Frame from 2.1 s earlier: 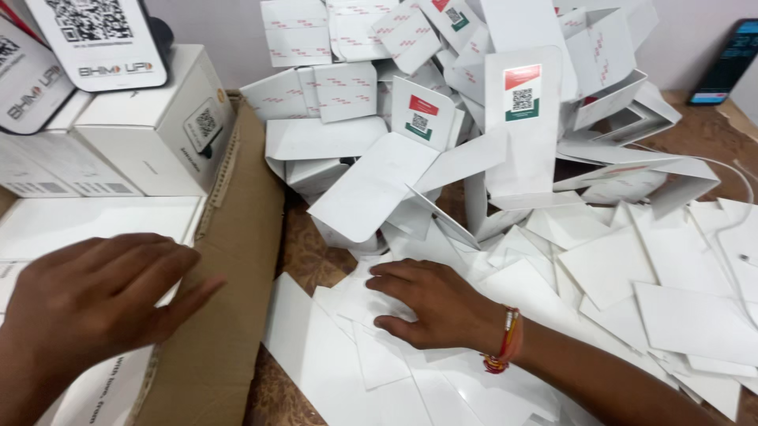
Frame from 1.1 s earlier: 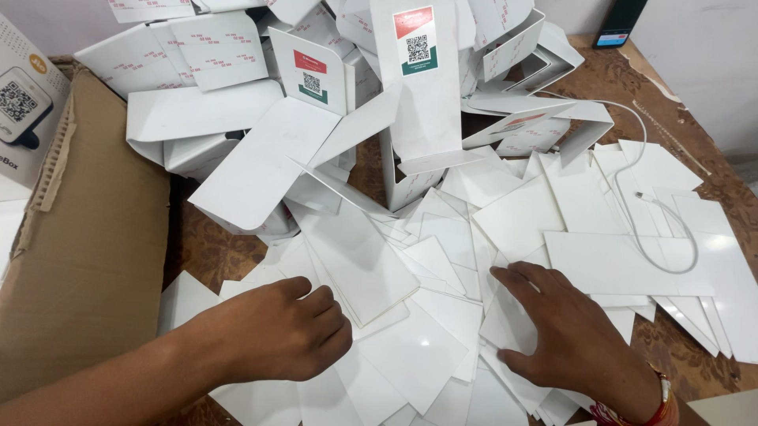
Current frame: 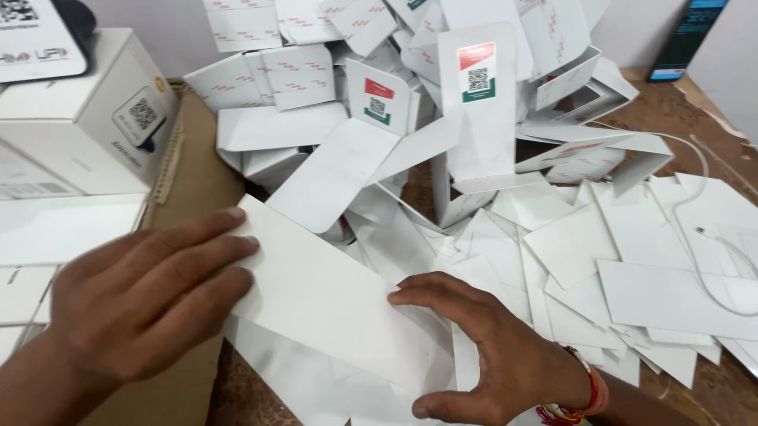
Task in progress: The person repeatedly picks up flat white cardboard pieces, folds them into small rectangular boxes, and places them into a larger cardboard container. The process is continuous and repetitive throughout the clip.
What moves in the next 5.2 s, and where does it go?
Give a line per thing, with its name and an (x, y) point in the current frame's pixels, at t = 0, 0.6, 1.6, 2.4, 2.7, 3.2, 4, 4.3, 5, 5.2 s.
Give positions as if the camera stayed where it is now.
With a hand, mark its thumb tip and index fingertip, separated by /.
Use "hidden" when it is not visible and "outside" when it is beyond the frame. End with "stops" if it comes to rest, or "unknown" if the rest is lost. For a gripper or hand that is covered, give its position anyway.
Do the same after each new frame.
flat white cardboard piece: (338, 302) outside (54, 221) (54, 221) (54, 221) (54, 221) (54, 221) (54, 221) hidden hidden
flat white cardboard piece: hidden hidden hidden (408, 293) (399, 315) (394, 298) (357, 303) (257, 293) outside outside
left hand: (243, 287)/(235, 274) outside (182, 238)/(176, 206) (257, 315)/(272, 287) (257, 318)/(270, 290) (254, 317)/(266, 292) (258, 323)/(283, 266) (219, 328)/(264, 242) outside outside
right hand: (420, 416)/(391, 297) (2, 259)/(16, 218) (345, 306)/(359, 292) (450, 375)/(451, 304) (426, 373)/(443, 289) (428, 377)/(426, 313) (413, 336)/(396, 290) (306, 366)/(295, 252) (6, 267)/(40, 238) (10, 256)/(20, 228)

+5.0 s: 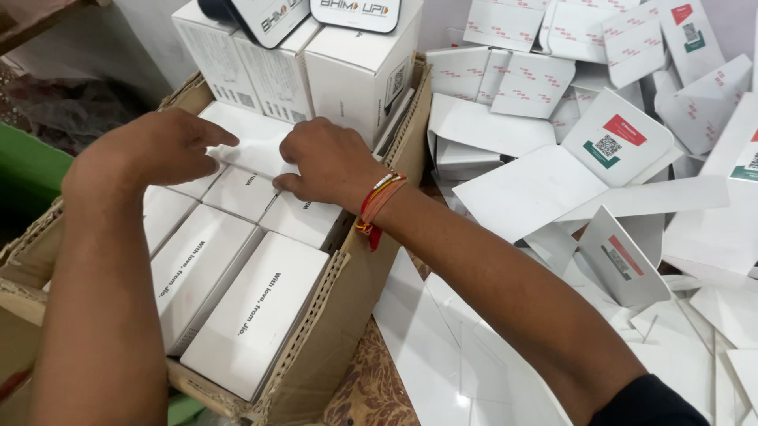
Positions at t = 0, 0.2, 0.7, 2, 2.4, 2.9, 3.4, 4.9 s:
flat white cardboard piece: (255, 142) (273, 146) (327, 168) (327, 168) hidden hidden hidden hidden
flat white cardboard piece: hidden hidden hidden (564, 333) (414, 199) (279, 153) (251, 141) (251, 141)
left hand: (203, 167)/(227, 139) (226, 173)/(245, 141) (455, 277)/(471, 247) (439, 331)/(518, 243) (320, 220)/(380, 97) (265, 177)/(261, 135) (361, 185)/(366, 151) (408, 323)/(480, 233)
right hand: (282, 188)/(304, 173) (297, 182)/(306, 162) (544, 340)/(558, 311) (585, 406)/(604, 350) (475, 283)/(475, 211) (288, 208)/(309, 185) (420, 289)/(432, 265) (573, 398)/(583, 298)

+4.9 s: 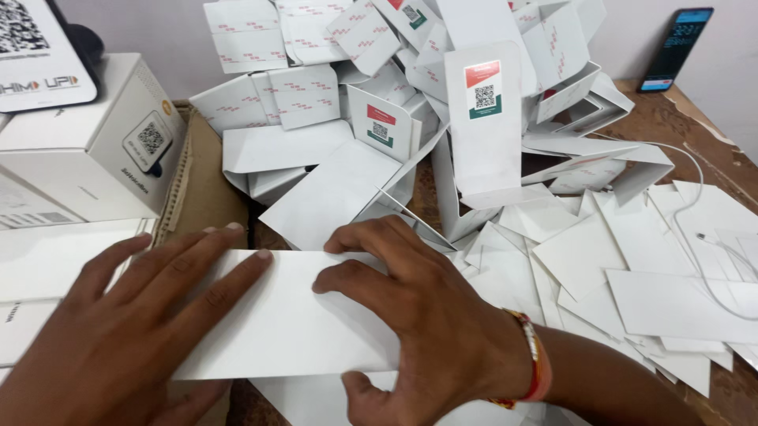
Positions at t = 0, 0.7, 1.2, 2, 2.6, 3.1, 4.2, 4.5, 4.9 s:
flat white cardboard piece: (284, 314) outside outside (81, 266) (81, 266) (81, 266) hidden hidden hidden
flat white cardboard piece: hidden hidden hidden (408, 333) (423, 328) (402, 326) outside outside (39, 262)
left hand: (231, 378)/(251, 255) (30, 347)/outside (74, 339)/(30, 267) (266, 381)/(281, 329) (282, 386)/(295, 340) (291, 384)/(307, 322) outside outside (48, 294)/(27, 242)
right hand: (360, 377)/(325, 285) (11, 304)/(15, 256) (85, 292)/(96, 273) (432, 392)/(443, 303) (467, 390)/(458, 300) (465, 393)/(439, 297) outside (31, 300)/(76, 274) (113, 294)/(92, 248)

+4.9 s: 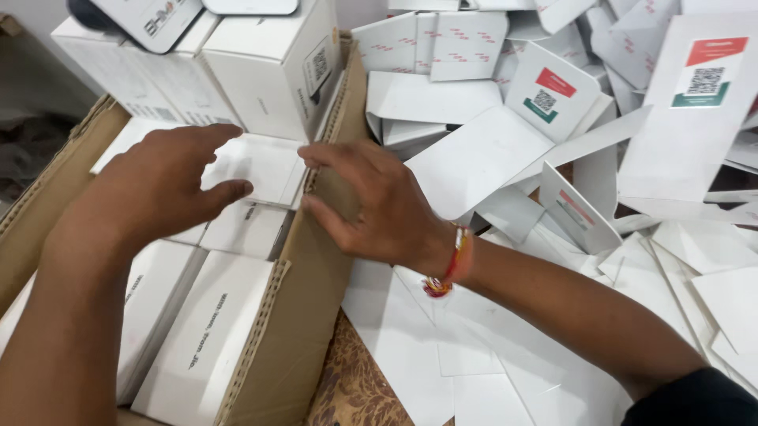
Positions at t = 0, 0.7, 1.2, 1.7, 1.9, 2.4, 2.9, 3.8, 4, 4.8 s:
flat white cardboard piece: hidden (519, 308) (538, 329) (466, 298) (409, 266) (206, 131) (306, 179) stops
left hand: (245, 191)/(236, 142) (408, 335)/(431, 292) (396, 345)/(415, 303) (421, 350)/(449, 242) (352, 333)/(376, 206) (194, 160)/(203, 72) (279, 144)/(274, 112) (499, 327)/(542, 266) (471, 348)/(519, 296) (439, 325)/(477, 290)
right hand: (312, 206)/(309, 160) (514, 400)/(544, 322) (560, 408)/(560, 311) (531, 387)/(525, 298) (470, 346)/(460, 266) (257, 196)/(254, 136) (278, 198)/(288, 180) (549, 312)/(566, 264) (553, 353)/(566, 296) (531, 383)/(539, 323)

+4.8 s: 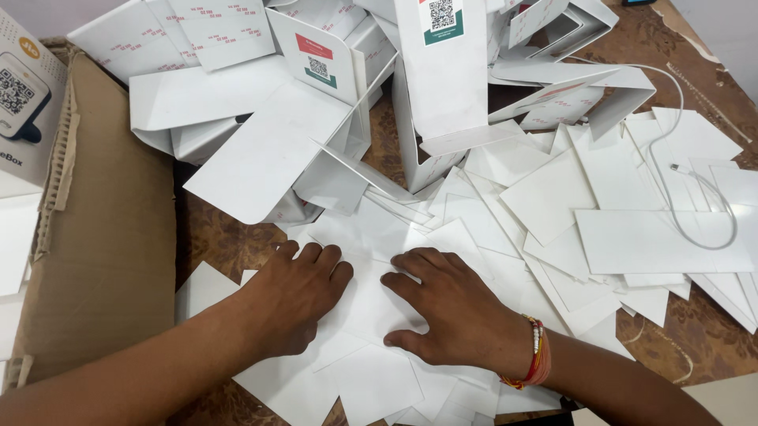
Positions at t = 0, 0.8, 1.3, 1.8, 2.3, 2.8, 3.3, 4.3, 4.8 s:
flat white cardboard piece: (370, 293) (360, 285) (266, 264) outside outside outside outside outside outside
left hand: (300, 324)/(329, 272) (294, 317)/(318, 239) (174, 315)/(171, 188) outside outside outside outside outside (6, 227)/outside
right hand: (394, 344)/(389, 283) (401, 339)/(382, 271) (348, 320)/(295, 222) outside outside outside outside outside (338, 361)/(340, 316)

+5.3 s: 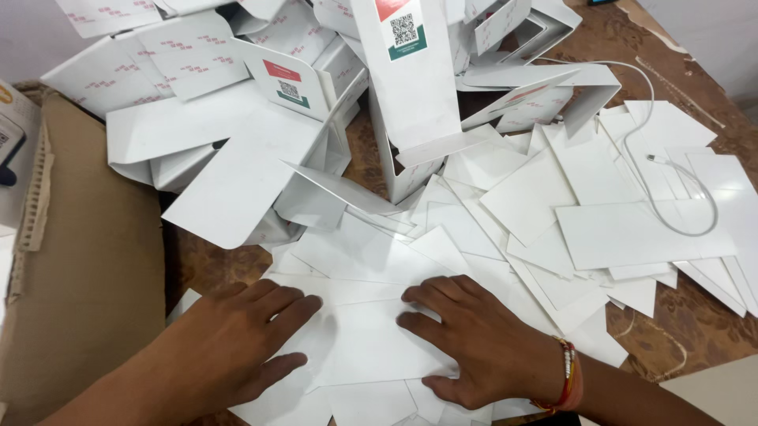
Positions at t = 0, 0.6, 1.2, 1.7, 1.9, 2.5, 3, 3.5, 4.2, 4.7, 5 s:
flat white cardboard piece: (373, 341) (324, 323) outside outside outside outside outside stops
flat white cardboard piece: hidden hidden hidden hidden hidden hidden hidden hidden (318, 327) (290, 321) (295, 307)
left hand: (302, 360)/(316, 302) (252, 379)/(290, 267) outside outside outside outside (73, 270)/(67, 251) (153, 322)/(149, 278) (181, 376)/(192, 314) (252, 387)/(263, 271) (257, 369)/(273, 257)
right hand: (432, 388)/(404, 321) (360, 384)/(336, 307) (52, 393)/outside outside outside outside (99, 337)/(65, 287) (287, 344)/(268, 304) (360, 375)/(328, 301) (337, 366)/(313, 301) (344, 362)/(321, 305)

